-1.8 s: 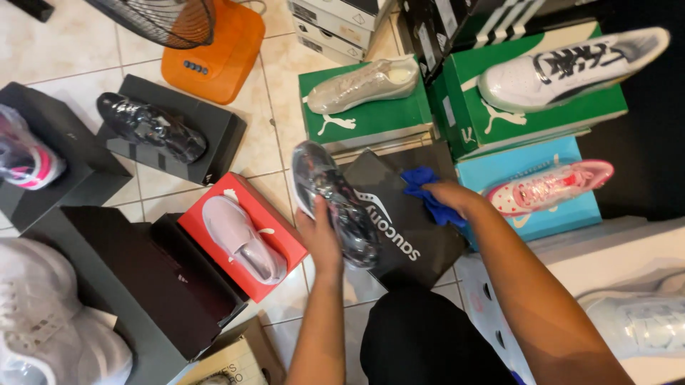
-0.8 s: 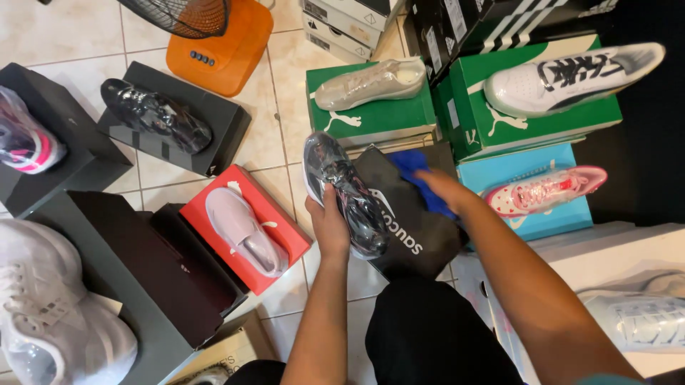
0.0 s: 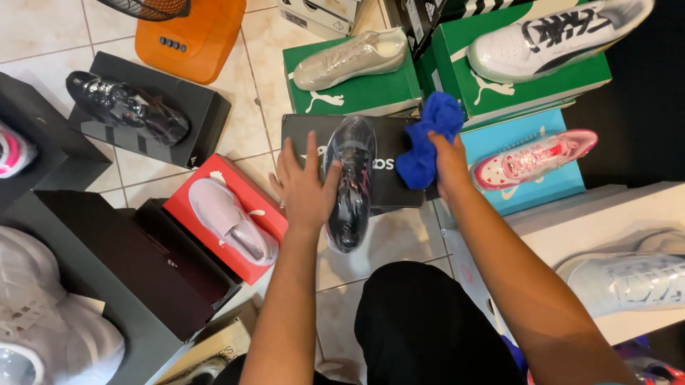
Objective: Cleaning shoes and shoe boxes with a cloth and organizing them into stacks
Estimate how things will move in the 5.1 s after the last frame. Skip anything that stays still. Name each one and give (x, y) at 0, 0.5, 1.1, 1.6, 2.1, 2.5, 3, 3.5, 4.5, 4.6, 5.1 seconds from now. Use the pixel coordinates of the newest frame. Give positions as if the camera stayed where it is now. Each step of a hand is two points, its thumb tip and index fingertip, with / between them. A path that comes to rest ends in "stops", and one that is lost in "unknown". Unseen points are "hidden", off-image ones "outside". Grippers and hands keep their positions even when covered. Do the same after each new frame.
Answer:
black plastic-wrapped sneaker with pink accents: (350, 182) (335, 153) (332, 169) (346, 160) (345, 180) (336, 178) (327, 177) (329, 184) (335, 172) (333, 172) (341, 170)
black Saucony shoe box: (355, 160) (345, 140) (336, 151) (338, 142) (357, 148) (356, 149) (366, 154) (362, 166) (347, 157) (343, 152) (349, 156)
blue cloth: (429, 140) (418, 146) (405, 148) (404, 183) (392, 186) (380, 204) (371, 190) (370, 184) (394, 123) (398, 170) (406, 200)
left hand: (338, 163)/(315, 139) (302, 158)/(299, 137) (300, 167)/(296, 146) (309, 176)/(302, 155) (322, 163)/(293, 146) (321, 154)/(290, 163) (303, 158)/(299, 155) (296, 174)/(306, 178) (309, 181)/(300, 162) (308, 180)/(299, 161) (313, 180)/(306, 162)
right hand: (433, 132)/(438, 125) (420, 139)/(421, 133) (411, 138)/(406, 139) (406, 167)/(408, 163) (376, 195)/(394, 185) (373, 202)/(393, 185) (351, 193)/(369, 164) (357, 183)/(368, 161) (398, 119)/(403, 113) (409, 161)/(413, 154) (410, 196)/(406, 179)

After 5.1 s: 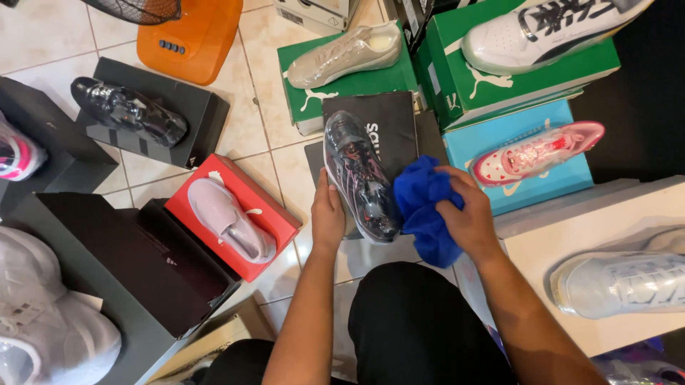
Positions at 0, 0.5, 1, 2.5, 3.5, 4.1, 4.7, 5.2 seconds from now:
black plastic-wrapped sneaker with pink accents: (361, 176) (350, 161) (358, 165) (435, 127) stops
black Saucony shoe box: (370, 164) (361, 152) (357, 149) (352, 148) (385, 112) (401, 122) (400, 125) (413, 125)
blue cloth: (428, 209) (384, 225) (426, 213) (434, 197) (669, 136) (456, 111) (432, 104) (462, 85)
left hand: (332, 186)/(325, 168) (328, 187)/(319, 169) (331, 182)/(320, 159) (326, 160)/(309, 154) (498, 127)/(501, 80) (361, 166)/(337, 140) (363, 171)/(348, 134) (378, 170)/(389, 143)
right hand: (432, 205)/(428, 187) (357, 215)/(380, 164) (385, 196)/(375, 150) (398, 168)/(399, 151) outside (436, 120)/(435, 87) (419, 110)/(414, 85) (450, 86)/(448, 61)

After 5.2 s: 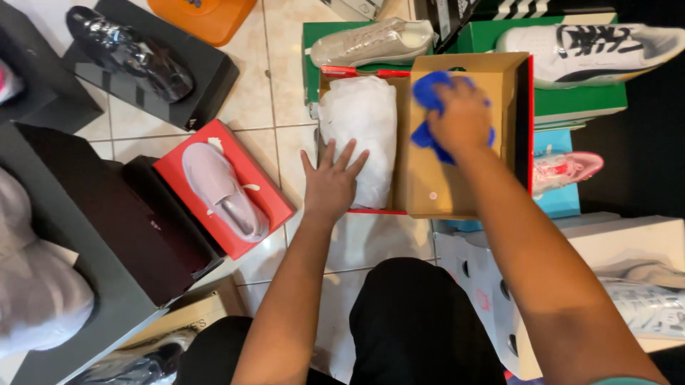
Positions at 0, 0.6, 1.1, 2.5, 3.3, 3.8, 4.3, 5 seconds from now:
black plastic-wrapped sneaker with pink accents: (450, 143) (450, 143) (450, 143) (450, 143) (450, 143) (450, 143) (431, 118) (370, 88)
black Saucony shoe box: (396, 140) (395, 132) (399, 132) (394, 125) (375, 127) (355, 129) (346, 121) (337, 114)
blue cloth: (444, 115) (441, 180) (427, 159) (535, 200) (376, 197) (442, 214) (432, 192) (395, 171)
left hand: (353, 175)/(369, 152) (360, 176)/(366, 152) (365, 176)/(372, 152) (364, 171)/(365, 143) (341, 122)/(323, 112) (318, 138)/(304, 129) (320, 135)/(294, 127) (316, 127)/(291, 122)
right hand: (435, 114)/(437, 91) (433, 167)/(428, 144) (414, 159)/(408, 138) (553, 163)/(549, 162) (376, 188)/(369, 176) (429, 164)/(449, 164) (404, 165)/(417, 161) (356, 144)/(368, 139)

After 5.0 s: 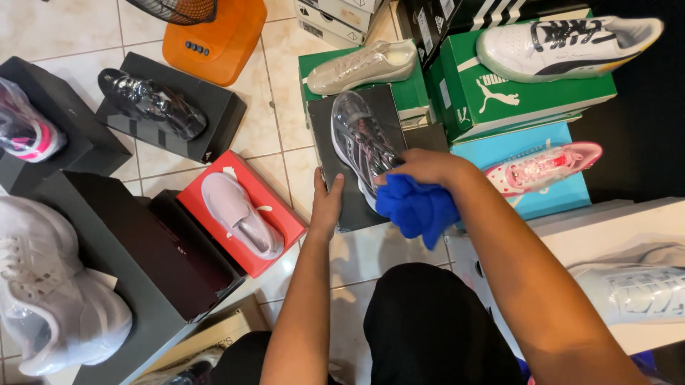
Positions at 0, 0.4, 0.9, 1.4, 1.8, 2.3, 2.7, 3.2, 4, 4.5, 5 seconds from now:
black plastic-wrapped sneaker with pink accents: (364, 147) (368, 153) (372, 161) (390, 380) outside outside hidden outside hidden outside hidden
black Saucony shoe box: (361, 158) (367, 159) (366, 163) (354, 295) outside outside outside outside outside outside outside
blue cloth: (417, 209) (475, 188) (435, 217) (460, 348) outside outside outside outside outside outside outside
left hand: (341, 172)/(319, 168) (347, 163)/(321, 166) (354, 168)/(317, 155) (337, 327)/(286, 286) outside outside outside outside outside outside outside
right hand: (376, 186)/(390, 179) (446, 149)/(447, 162) (389, 183)/(398, 158) (422, 319)/(407, 253) outside outside outside outside outside outside outside

